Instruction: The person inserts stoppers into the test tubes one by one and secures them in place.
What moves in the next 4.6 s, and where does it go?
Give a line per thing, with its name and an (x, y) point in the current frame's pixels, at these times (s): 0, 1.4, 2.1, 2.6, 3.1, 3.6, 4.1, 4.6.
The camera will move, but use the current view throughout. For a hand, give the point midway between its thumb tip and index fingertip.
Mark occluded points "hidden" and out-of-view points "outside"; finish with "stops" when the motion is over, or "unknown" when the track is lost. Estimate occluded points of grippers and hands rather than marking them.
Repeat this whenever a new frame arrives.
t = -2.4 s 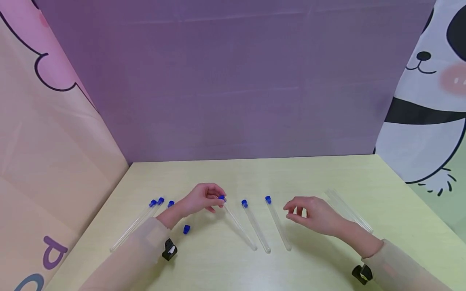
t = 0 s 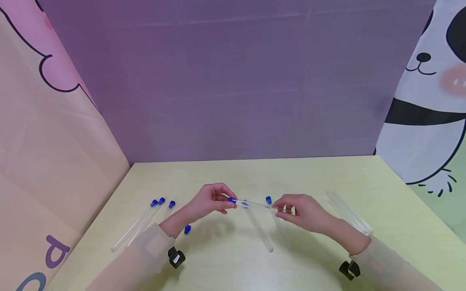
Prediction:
clear test tube with blue stopper: (255, 205) (247, 208) (244, 216) (243, 221) (241, 226) stops
left hand: (228, 200) (208, 198) (187, 208) (186, 211) (184, 212) (182, 212) (177, 213) (177, 216)
right hand: (268, 211) (254, 216) (245, 221) (242, 224) (241, 229) (240, 230) (241, 226) (259, 217)

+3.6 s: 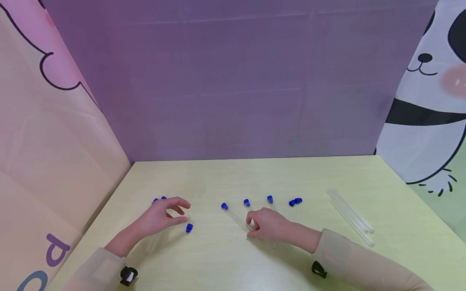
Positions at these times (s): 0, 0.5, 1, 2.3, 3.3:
left hand: (184, 212) (179, 212) (179, 215) (190, 222) (191, 226)
right hand: (242, 229) (243, 225) (261, 216) (295, 214) (301, 215)

